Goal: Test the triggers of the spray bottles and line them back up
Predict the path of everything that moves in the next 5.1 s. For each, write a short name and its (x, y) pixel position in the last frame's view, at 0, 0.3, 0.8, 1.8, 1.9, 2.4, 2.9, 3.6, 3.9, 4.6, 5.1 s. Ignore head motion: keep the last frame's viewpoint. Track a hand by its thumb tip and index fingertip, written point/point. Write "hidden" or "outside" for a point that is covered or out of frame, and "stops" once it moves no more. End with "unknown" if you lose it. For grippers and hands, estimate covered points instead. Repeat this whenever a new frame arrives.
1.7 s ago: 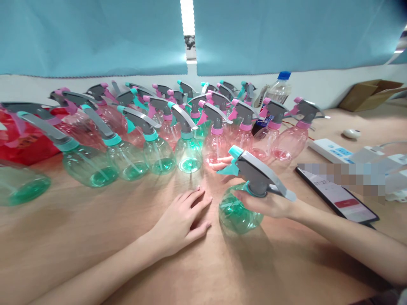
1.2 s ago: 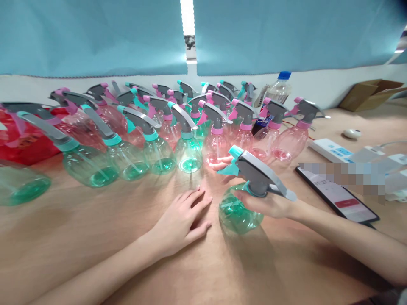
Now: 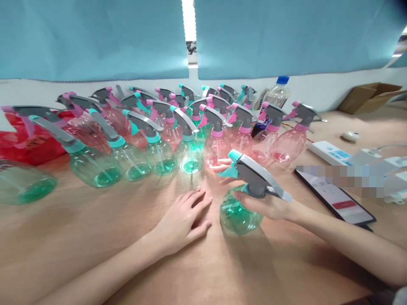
green spray bottle with grey head: (245, 198) (246, 199) (242, 205) (190, 242) (191, 243) (94, 262) outside (41, 184) (49, 179) (46, 178) (45, 171)
green spray bottle with grey head: (89, 159) (89, 159) (89, 159) (89, 159) (89, 159) (89, 159) (89, 159) (89, 159) (89, 159) (91, 170) (84, 191)
left hand: (208, 223)/(213, 202) (208, 220)/(213, 202) (202, 192)/(206, 182) (139, 211)/(158, 207) (137, 216)/(148, 216) (113, 292)/(106, 228) (28, 251)/(8, 221) (54, 200)/(32, 184) (61, 195)/(37, 181) (56, 191)/(34, 175) (62, 235)/(56, 208)
right hand: (237, 194)/(220, 169) (235, 194)/(220, 167) (230, 202)/(211, 184) (192, 233)/(152, 219) (190, 229)/(156, 213) (63, 258)/(62, 250) outside (59, 178)/(69, 162) (62, 181)/(75, 173) (79, 182)/(77, 168) (70, 207)/(69, 191)

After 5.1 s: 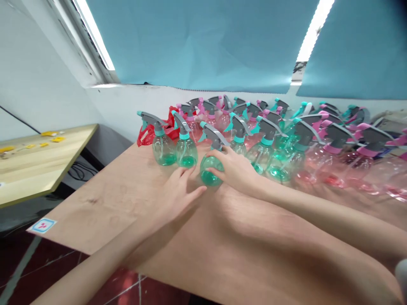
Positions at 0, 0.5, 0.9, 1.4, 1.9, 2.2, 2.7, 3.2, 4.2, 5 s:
green spray bottle with grey head: (213, 160) (262, 185) (304, 193) (371, 210) (359, 203) (372, 198) (377, 197) (382, 196) (375, 197) (375, 196)
left hand: (204, 185)/(197, 166) (273, 213)/(258, 172) (312, 228)/(295, 180) (374, 248)/(361, 188) (333, 237)/(332, 189) (306, 227)/(309, 196) (305, 228)/(304, 201) (306, 228)/(305, 201) (305, 224)/(304, 201) (303, 221)/(305, 201)
right hand: (210, 168)/(207, 157) (274, 198)/(260, 188) (350, 201)/(345, 198) (363, 194)/(347, 175) (362, 192)/(346, 162) (364, 190)/(345, 164) (370, 190)/(359, 180) (369, 187)/(367, 180) (356, 189)/(346, 155) (356, 189)/(342, 162)

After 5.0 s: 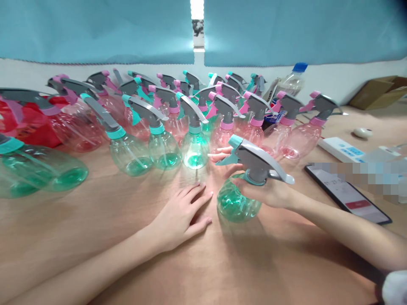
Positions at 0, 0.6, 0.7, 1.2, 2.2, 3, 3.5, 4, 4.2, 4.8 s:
right hand: (231, 182)/(213, 156) (235, 182)/(214, 160) (235, 182)/(215, 160) (237, 182)/(215, 159) (236, 179)/(231, 174) (231, 180)/(212, 152) (231, 180)/(212, 147) (230, 181)/(211, 150) (231, 180)/(211, 154) (232, 182)/(215, 163)

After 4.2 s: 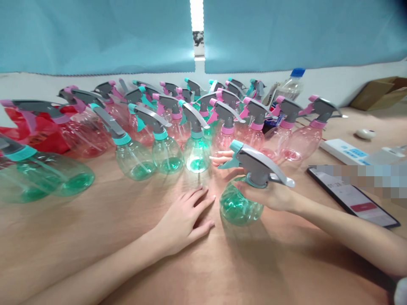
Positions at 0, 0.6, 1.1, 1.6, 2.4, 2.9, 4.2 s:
left hand: (212, 223)/(215, 198) (212, 223)/(215, 199) (212, 223)/(216, 199) (211, 223)/(216, 198) (211, 222)/(216, 198) (211, 218)/(215, 196) (154, 198)/(166, 193)
right hand: (233, 184)/(213, 158) (234, 186)/(217, 166) (239, 186)/(217, 168) (237, 184)/(232, 176) (236, 186)/(215, 152) (237, 185)/(214, 154) (239, 187)/(218, 155)

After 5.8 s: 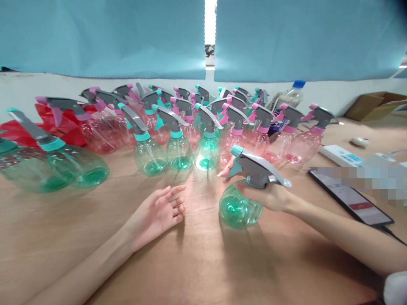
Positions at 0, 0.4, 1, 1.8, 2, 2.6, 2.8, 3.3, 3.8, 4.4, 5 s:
green spray bottle with grey head: (245, 193) (246, 193) (245, 193) (246, 192) (246, 192) (247, 193) (248, 193) (250, 193) (248, 197) (191, 208) (103, 204)
left hand: (174, 190)/(183, 189) (173, 190)/(185, 191) (173, 191)/(186, 191) (172, 189)/(186, 191) (172, 190)/(186, 192) (172, 191)/(186, 191) (173, 190)/(186, 191) (174, 191)/(186, 190) (201, 212)/(201, 200) (198, 244)/(188, 198) (121, 219)/(104, 192)
right hand: (239, 187)/(230, 173) (235, 187)/(221, 161) (235, 187)/(219, 160) (237, 187)/(221, 165) (237, 187)/(221, 167) (240, 188)/(230, 170) (242, 188)/(235, 172) (243, 189)/(225, 171) (237, 188)/(220, 165) (171, 196)/(167, 174) (70, 212)/(90, 174)

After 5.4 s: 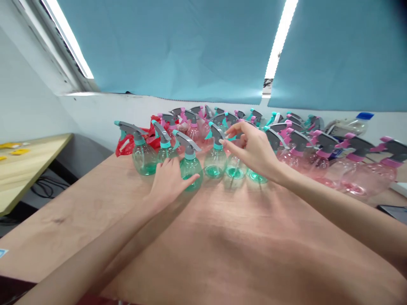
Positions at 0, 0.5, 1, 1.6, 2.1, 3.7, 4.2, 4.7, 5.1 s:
green spray bottle with grey head: (190, 165) (193, 157) (193, 156) stops
green spray bottle with grey head: (216, 156) (216, 156) (216, 155) (224, 170) (256, 192) (322, 199) (327, 196) (322, 198) (323, 197)
left hand: (198, 174)/(188, 161) (197, 165)/(186, 151) (197, 164)/(186, 151) (204, 172)/(193, 155) (269, 220)/(259, 182) (286, 223)/(278, 199) (284, 221)/(277, 199) stops
right hand: (222, 143)/(226, 137) (214, 137)/(222, 129) (218, 135)/(221, 139) (227, 149)/(229, 151) (273, 176)/(275, 176) (325, 187)/(320, 186) (328, 184)/(307, 161) (324, 186)/(307, 177) (324, 187)/(305, 166)

